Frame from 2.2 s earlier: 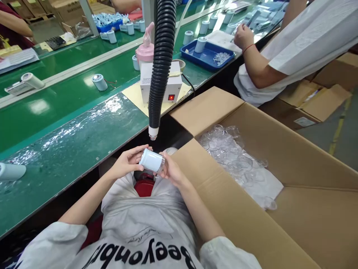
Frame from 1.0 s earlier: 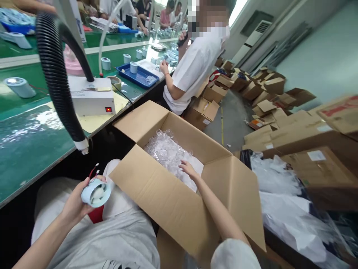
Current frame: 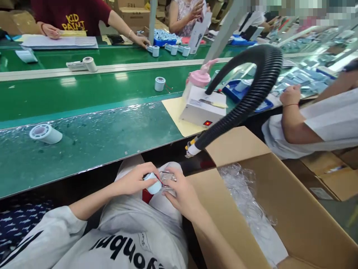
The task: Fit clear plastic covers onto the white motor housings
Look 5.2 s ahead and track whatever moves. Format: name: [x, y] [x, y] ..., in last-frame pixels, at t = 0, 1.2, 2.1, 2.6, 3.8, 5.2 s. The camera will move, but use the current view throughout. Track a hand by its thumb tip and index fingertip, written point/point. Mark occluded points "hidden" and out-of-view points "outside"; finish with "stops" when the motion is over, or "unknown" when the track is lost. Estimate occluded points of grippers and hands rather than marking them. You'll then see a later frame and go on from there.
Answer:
white motor housing: [152, 183] [151, 185] [150, 189] [150, 191] [152, 193] [114, 95]
clear plastic cover: [167, 180] [149, 184] [151, 192] [152, 193] [147, 193] hidden
left hand: [159, 180]/[160, 181] [137, 201]/[145, 169] [135, 211]/[144, 177] [134, 213]/[144, 179] [135, 209]/[146, 173] [117, 94]/[111, 86]
right hand: [163, 189]/[159, 185] [145, 195]/[144, 176] [149, 182]/[149, 185] [149, 172]/[148, 204] [147, 205]/[145, 185] unknown

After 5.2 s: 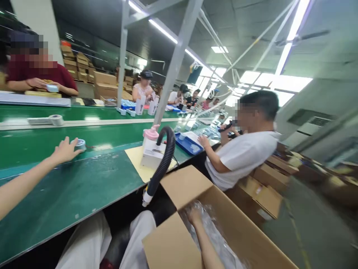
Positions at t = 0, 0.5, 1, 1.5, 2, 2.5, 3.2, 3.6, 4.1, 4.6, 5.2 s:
white motor housing: [80, 145] [106, 141] stops
white motor housing: outside outside [26, 230] [83, 253] [92, 256] [87, 262] [133, 222] [139, 212] [115, 245] [103, 262] outside
clear plastic cover: hidden hidden hidden [111, 249] [108, 246] [107, 257] [141, 231] [146, 220] [127, 247] [120, 260] outside
left hand: [83, 147]/[77, 141] outside [35, 205]/[50, 215] [94, 249]/[97, 242] outside/[106, 235] outside/[104, 234] [133, 225]/[138, 207] [139, 216]/[141, 201] outside/[121, 227] outside/[116, 238] outside/[115, 244]

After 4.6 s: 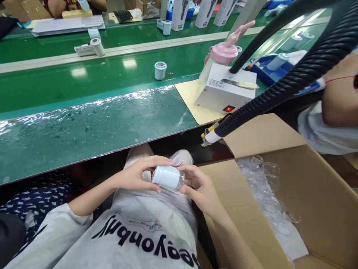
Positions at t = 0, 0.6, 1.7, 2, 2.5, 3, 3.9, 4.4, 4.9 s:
white motor housing: [167, 177] [167, 182] [166, 177] [169, 178] [169, 181] [168, 183] [181, 165] [195, 151] [189, 176]
clear plastic cover: [180, 179] [179, 185] [175, 181] [174, 180] [173, 183] [172, 185] [184, 167] [199, 153] [193, 179]
left hand: [160, 195]/[175, 164] [160, 202]/[176, 168] [164, 192]/[171, 164] [162, 194]/[173, 163] [159, 198]/[172, 164] [161, 201]/[173, 169] [180, 175]/[180, 156] [200, 153]/[196, 146] [183, 194]/[190, 162]
right hand: [178, 187]/[175, 170] [183, 175]/[176, 175] [174, 189]/[172, 180] [175, 187]/[171, 168] [171, 195]/[173, 170] [181, 212]/[177, 166] [192, 164]/[183, 162] [204, 144]/[194, 149] [196, 188]/[197, 166]

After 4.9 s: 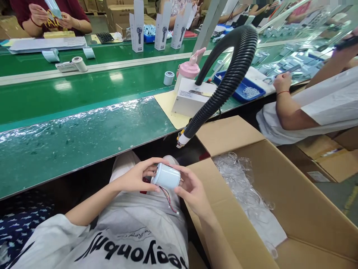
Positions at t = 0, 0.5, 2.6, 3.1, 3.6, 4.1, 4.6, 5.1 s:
white motor housing: [167, 177] [162, 185] [84, 96] [93, 92] stops
white motor housing: hidden [9, 150] [9, 150] [10, 151] [108, 168] [136, 170] [140, 175] [139, 183]
clear plastic cover: [171, 179] [165, 186] hidden hidden hidden hidden hidden hidden
clear plastic cover: hidden hidden hidden hidden [162, 176] [155, 171] [156, 176] [155, 183]
left hand: [162, 194]/[168, 164] [157, 203]/[163, 171] [88, 99]/[84, 94] [35, 141]/[33, 139] [119, 151]/[124, 159] [146, 186]/[147, 165] [144, 188]/[148, 164] [140, 201]/[148, 167]
right hand: [173, 187]/[173, 167] [167, 204]/[167, 168] unknown

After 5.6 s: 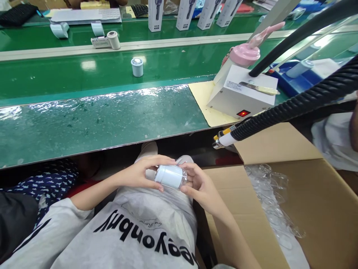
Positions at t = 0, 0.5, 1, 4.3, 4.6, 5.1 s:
white motor housing: [169, 176] [169, 178] [169, 179] [146, 62] stops
white motor housing: hidden hidden hidden [122, 135] [157, 172] [157, 172]
clear plastic cover: hidden hidden hidden [246, 181] [178, 164] [179, 164]
left hand: [164, 193]/[177, 165] [163, 195]/[177, 166] [163, 194]/[179, 168] [124, 122]/[130, 130] [170, 164]/[166, 168] [164, 168]/[168, 167]
right hand: [178, 186]/[177, 169] [181, 173]/[176, 175] [183, 165]/[172, 190] [259, 183]/[238, 168] [174, 168]/[167, 154] [174, 168]/[169, 157]

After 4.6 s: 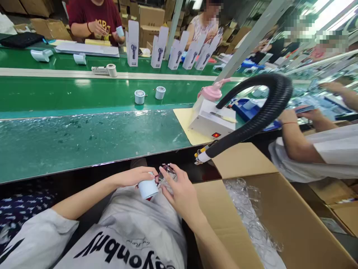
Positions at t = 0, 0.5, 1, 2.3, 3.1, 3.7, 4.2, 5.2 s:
white motor housing: [148, 188] [148, 188] [151, 182] [153, 191] [154, 193] [154, 192] [155, 192] [147, 164]
clear plastic cover: [166, 179] [167, 179] [163, 184] [166, 191] [164, 198] [163, 194] [161, 193] [150, 166]
left hand: [159, 179]/[156, 183] [154, 183]/[157, 183] [157, 195]/[158, 175] [149, 209]/[162, 179] [148, 211]/[162, 182] [150, 206]/[162, 181] [147, 211]/[162, 179] [150, 172]/[149, 157]
right hand: [163, 184]/[156, 170] [163, 184]/[159, 173] [161, 185]/[160, 193] [161, 197]/[161, 183] [167, 182]/[161, 190] [171, 182]/[153, 191] [161, 205]/[156, 182] [193, 180]/[188, 176]

